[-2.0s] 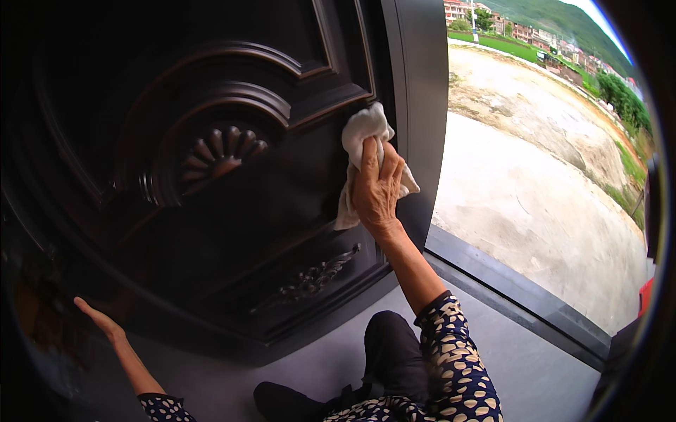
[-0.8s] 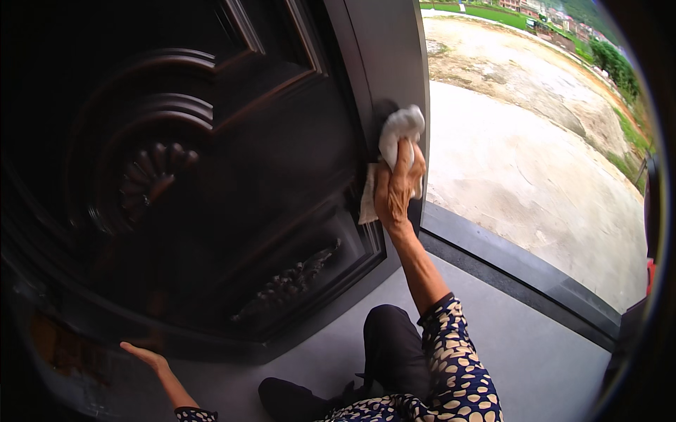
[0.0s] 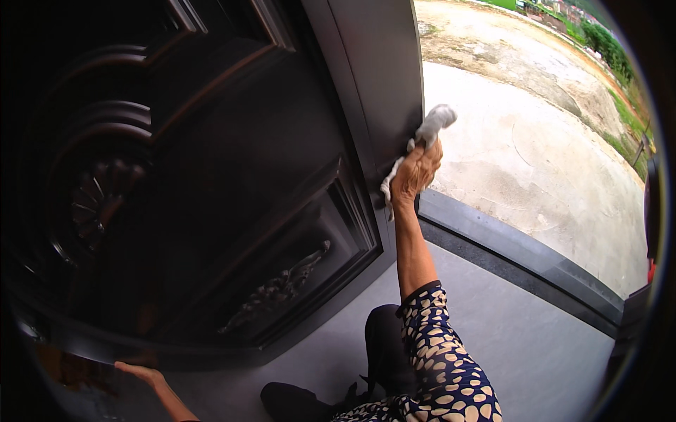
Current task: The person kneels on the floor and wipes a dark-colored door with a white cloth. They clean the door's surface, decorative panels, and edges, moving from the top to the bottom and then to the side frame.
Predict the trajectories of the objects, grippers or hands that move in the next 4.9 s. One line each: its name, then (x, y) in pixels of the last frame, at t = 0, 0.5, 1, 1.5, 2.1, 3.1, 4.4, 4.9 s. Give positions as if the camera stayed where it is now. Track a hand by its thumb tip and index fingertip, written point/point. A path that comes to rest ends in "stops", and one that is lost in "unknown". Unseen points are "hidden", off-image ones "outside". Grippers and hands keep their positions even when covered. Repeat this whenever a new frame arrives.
white cloth: (425, 137) (406, 144) (393, 136) (398, 167) (244, 188) (362, 223) (379, 238) (398, 213)
right hand: (422, 143)/(434, 133) (387, 164)/(415, 145) (362, 158)/(393, 134) (383, 193)/(407, 169) (249, 213)/(224, 199) (358, 227)/(358, 214) (382, 228)/(397, 212) (381, 219)/(401, 208)

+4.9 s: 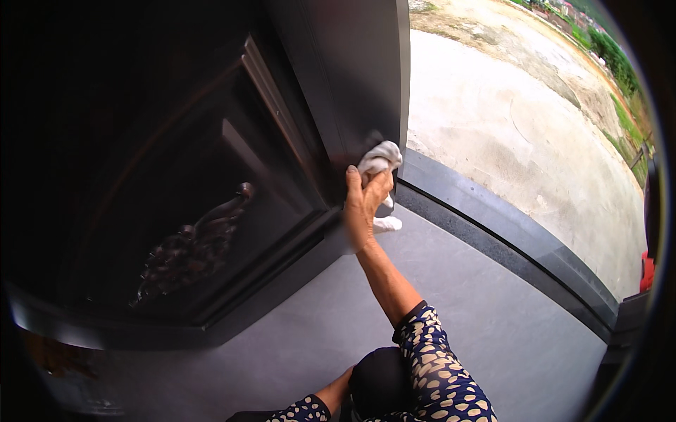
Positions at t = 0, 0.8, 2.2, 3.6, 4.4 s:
white cloth: (379, 167) (382, 220) (355, 217) (348, 203) (251, 278)
left hand: (397, 359)/(407, 362) (390, 363)/(400, 366) (241, 364)/(245, 369) (113, 347)/(117, 335) (114, 348)/(118, 339)
right hand: (356, 172)/(383, 161) (388, 209)/(390, 206) (349, 214)/(354, 201) (339, 198)/(351, 188) (254, 279)/(255, 263)

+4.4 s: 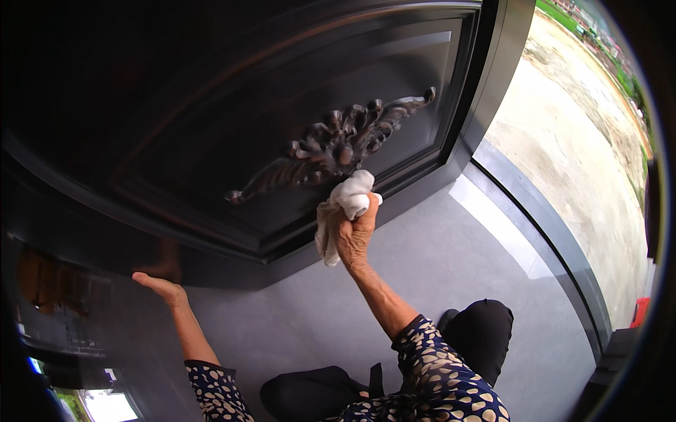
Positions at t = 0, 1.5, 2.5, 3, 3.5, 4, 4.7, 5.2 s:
white cloth: (345, 206) (334, 93) (345, 0) (173, 188) (286, 242) (270, 219) (282, 262) (329, 238)
left hand: (132, 276)/(135, 267) (141, 277)/(147, 266) (155, 269)/(164, 261) (152, 269)/(164, 257) (148, 268)/(169, 260) (146, 268)/(167, 272) (139, 273)/(151, 268) (137, 274)/(153, 274)
right hand: (347, 208)/(357, 190) (305, 116)/(320, 64) (331, 23)/outside (171, 208)/(138, 205) (279, 260)/(260, 259) (267, 236)/(239, 236) (276, 267)/(274, 261) (320, 254)/(317, 244)

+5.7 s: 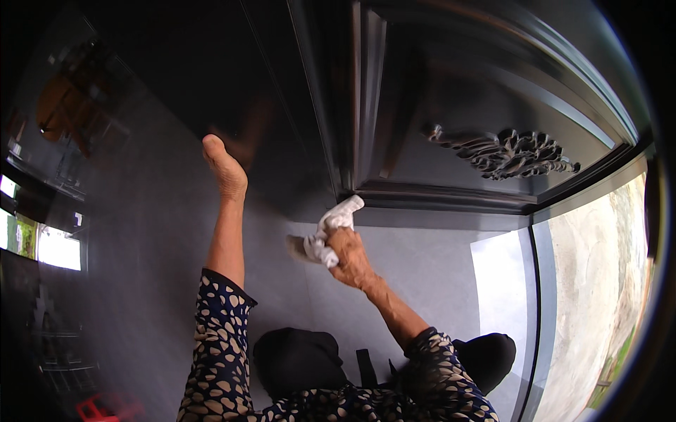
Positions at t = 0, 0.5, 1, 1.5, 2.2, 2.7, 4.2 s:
white cloth: (327, 232) (342, 236) (487, 225) (489, 226) (443, 231) (384, 217) (321, 216)
left hand: (201, 136)/(217, 145) (203, 139)/(219, 136) (185, 138)/(183, 128) (175, 132)/(175, 122) (170, 135)/(181, 121) (195, 131)/(190, 125) (215, 133)/(231, 147)
right hand: (334, 251)/(333, 237) (351, 246)/(354, 225) (490, 221)/(498, 221) (490, 220)/(493, 217) (459, 225)/(451, 219) (404, 207)/(391, 200) (330, 206)/(325, 198)

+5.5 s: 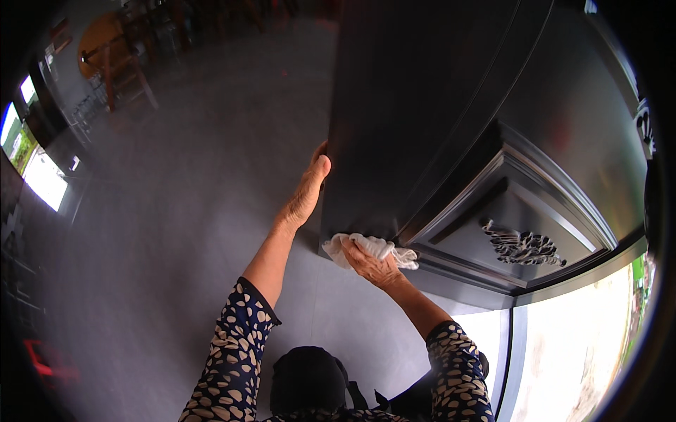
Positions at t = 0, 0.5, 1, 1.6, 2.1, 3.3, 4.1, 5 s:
white cloth: (368, 250) (393, 114) (352, 168) (375, 75) (342, 186) (372, 193) (337, 149) (330, 228)
left hand: (323, 155)/(327, 143) (330, 155)/(333, 145) (304, 156)/(327, 146) (288, 152)/(338, 149) (283, 162)/(333, 165) (318, 210)/(308, 186) (337, 119)/(348, 102) (334, 213)/(343, 208)
right hand: (353, 254)/(343, 240) (403, 126)/(386, 87) (361, 185)/(326, 170) (376, 101)/(342, 61) (340, 210)/(336, 197) (387, 199)/(368, 174) (329, 82)/(351, 59) (354, 114)/(358, 108)

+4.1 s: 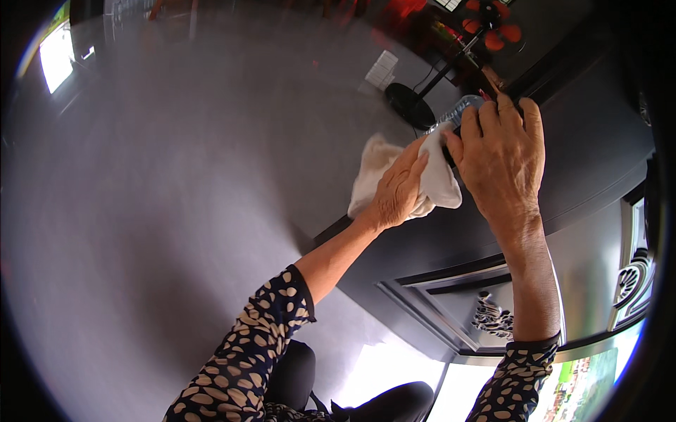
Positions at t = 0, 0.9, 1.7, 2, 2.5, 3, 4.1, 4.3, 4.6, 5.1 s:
white cloth: (407, 177) (334, 232) (325, 236) (306, 243) (350, 233) (401, 252) (513, 279) (530, 312) (538, 307) (547, 301)
left hand: (427, 155)/(433, 141) (344, 220)/(354, 219) (332, 244)/(334, 243) (301, 239)/(311, 235) (349, 228)/(353, 228) (390, 244)/(411, 243) (459, 203)/(411, 155) (459, 202)/(408, 152) (453, 188)/(405, 140) (446, 212)/(416, 162)
right hand: (451, 128)/(479, 122) (446, 161)/(456, 160) (460, 159)/(467, 154) (458, 154)/(466, 148) (461, 162)/(467, 161) (388, 270)/(394, 242) (496, 278)/(503, 270) (515, 309)/(530, 301) (521, 300)/(537, 291) (536, 302)/(555, 290)

